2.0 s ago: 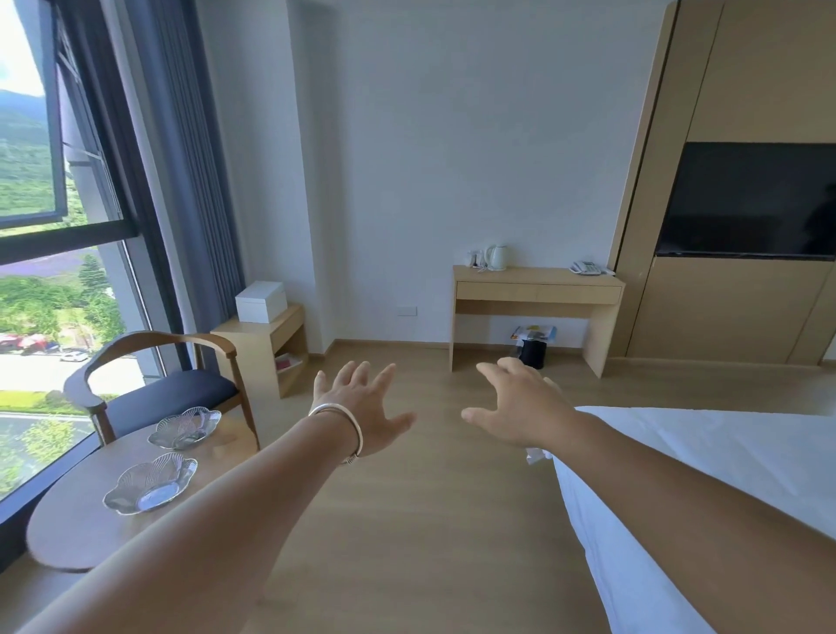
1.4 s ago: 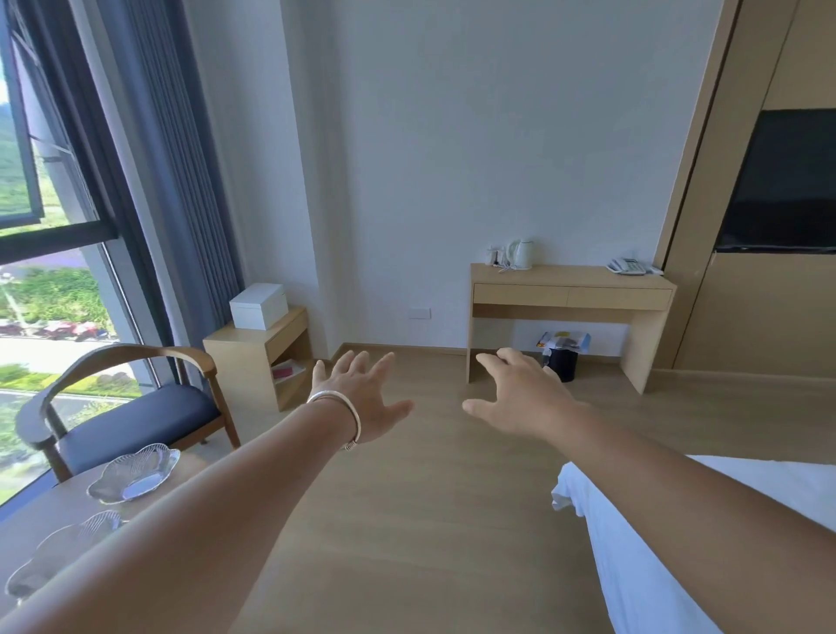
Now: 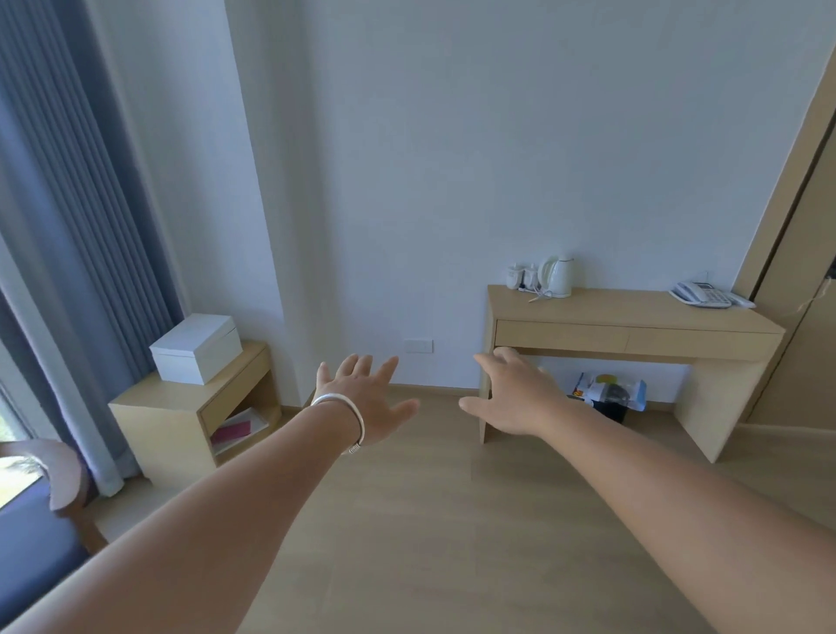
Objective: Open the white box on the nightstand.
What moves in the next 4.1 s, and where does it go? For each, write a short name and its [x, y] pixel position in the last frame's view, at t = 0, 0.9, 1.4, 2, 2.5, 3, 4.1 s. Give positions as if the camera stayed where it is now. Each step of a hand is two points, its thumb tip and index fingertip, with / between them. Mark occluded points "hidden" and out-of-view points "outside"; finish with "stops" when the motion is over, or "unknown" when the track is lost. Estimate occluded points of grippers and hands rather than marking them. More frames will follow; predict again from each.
left hand: [416, 397]/[394, 349] [464, 290]/[453, 270] [437, 263]/[428, 248] [365, 254]/[353, 243] [304, 252]/[287, 243] [235, 257]/[216, 250] [178, 305]/[157, 311]
right hand: [460, 397]/[476, 351] [483, 287]/[490, 269] [451, 262]/[457, 250] [378, 246]/[378, 236] [321, 245]/[316, 236] [252, 252]/[246, 244] [192, 298]/[183, 297]

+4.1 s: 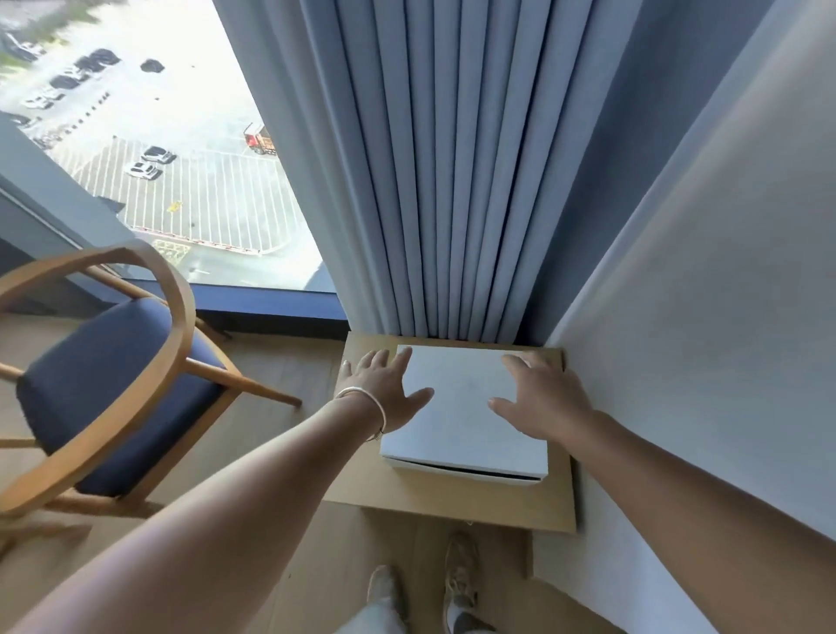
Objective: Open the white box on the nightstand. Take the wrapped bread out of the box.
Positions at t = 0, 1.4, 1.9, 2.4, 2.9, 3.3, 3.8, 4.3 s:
white box lid: [464, 409] [394, 348] [282, 396] [308, 427] [330, 433] [320, 422] [329, 407] [329, 407]
left hand: [430, 384]/[405, 341] [353, 379]/[336, 373] [268, 448]/[253, 451] [320, 479]/[306, 491] [343, 481]/[330, 487] [321, 455]/[277, 444] [358, 347]/[325, 292] [440, 399]/[432, 338]
right hand: [487, 393]/[506, 351] [431, 331]/[470, 286] [308, 356]/[321, 308] [311, 392]/[312, 347] [339, 409]/[338, 364] [338, 404]/[335, 356] [398, 341]/[415, 277] [483, 399]/[502, 343]

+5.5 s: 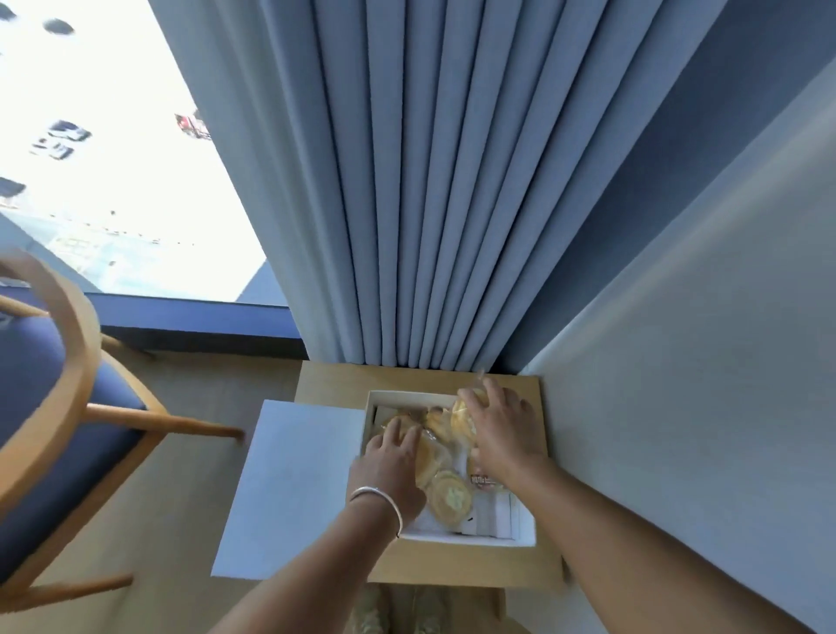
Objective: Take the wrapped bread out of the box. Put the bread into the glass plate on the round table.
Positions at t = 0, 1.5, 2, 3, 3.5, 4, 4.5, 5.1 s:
wrapped round bread: [427, 456] hidden hidden hidden hidden hidden hidden outside
wrapped round bread: [464, 421] hidden hidden hidden hidden hidden hidden outside

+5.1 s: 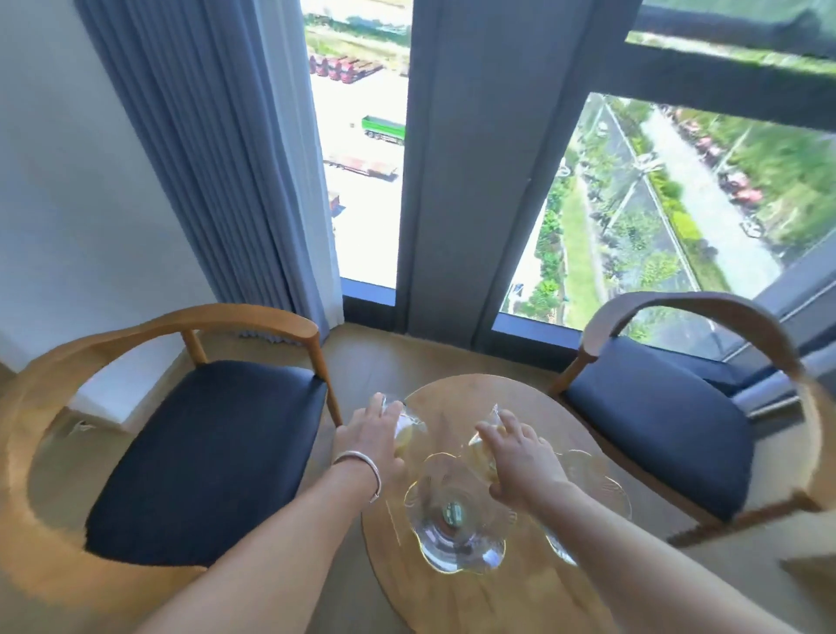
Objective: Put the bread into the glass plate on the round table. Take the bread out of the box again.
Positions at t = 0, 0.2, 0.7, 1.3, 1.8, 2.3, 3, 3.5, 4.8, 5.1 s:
wrapped round bread: [404, 430] [434, 446] [440, 509] [446, 517] [440, 519] [440, 519] hidden hidden hidden hidden
wrapped round bread: [482, 452] [496, 476] [474, 532] [469, 538] [480, 533] [480, 533] hidden hidden hidden hidden
left hand: [399, 456]/[398, 401] [429, 468]/[431, 413] [440, 533]/[434, 479] [459, 545]/[450, 499] [446, 498]/[442, 451] [493, 408]/[496, 354] outside outside outside outside
right hand: [488, 486]/[476, 420] [501, 508]/[493, 445] [493, 560]/[476, 502] [473, 556]/[466, 518] [484, 522]/[486, 468] [537, 442]/[560, 385] outside outside outside outside

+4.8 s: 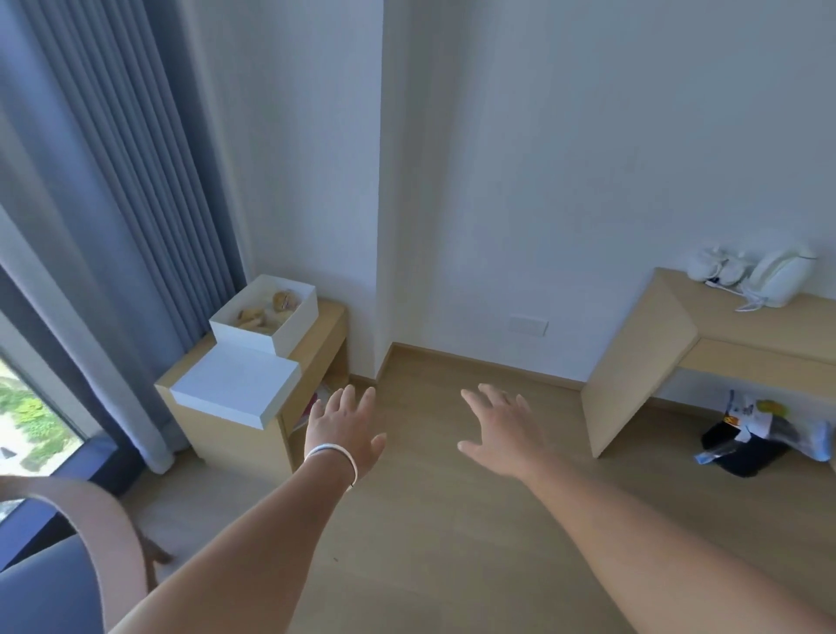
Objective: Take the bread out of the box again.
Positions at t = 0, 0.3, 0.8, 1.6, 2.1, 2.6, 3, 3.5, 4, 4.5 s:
wrapped round bread: hidden hidden hidden hidden hidden [260, 316] [260, 316] [254, 331] [254, 328] [201, 269]
wrapped round bread: hidden hidden hidden hidden [283, 308] [283, 308] [283, 308] [279, 314] [277, 316] [240, 258]
left hand: [384, 426]/[367, 379] [353, 386]/[335, 350] [357, 299]/[341, 272] [328, 239]/[316, 220] [268, 239]/[248, 226] [226, 260]/[194, 255] [252, 289]/[224, 289] [267, 328]/[252, 326] [262, 325]/[252, 325] [225, 276]/[197, 265]
right hand: [459, 439]/[464, 385] [421, 383]/[423, 341] [412, 294]/[411, 265] [366, 235]/[361, 216] [305, 231]/[295, 216] [254, 246]/[231, 236] [270, 275]/[246, 272] [287, 317]/[266, 314] [288, 315]/[265, 316] [247, 264]/[222, 256]

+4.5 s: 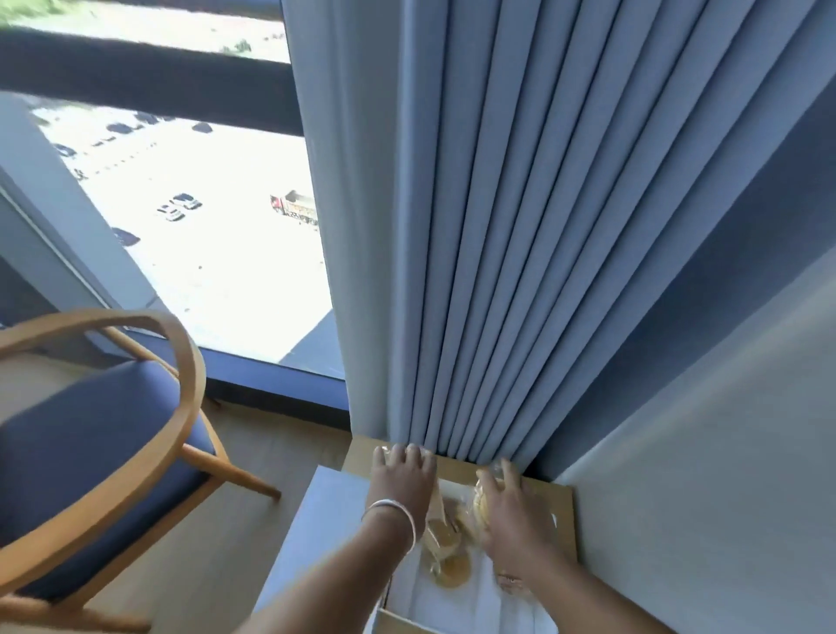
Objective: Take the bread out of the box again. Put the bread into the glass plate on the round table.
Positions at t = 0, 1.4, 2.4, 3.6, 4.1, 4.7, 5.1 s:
wrapped round bread: [405, 460] outside hidden hidden hidden outside outside
wrapped round bread: [483, 506] outside outside hidden hidden outside outside
left hand: [414, 503]/[420, 447] outside unknown
right hand: [476, 524]/[477, 468] outside unknown

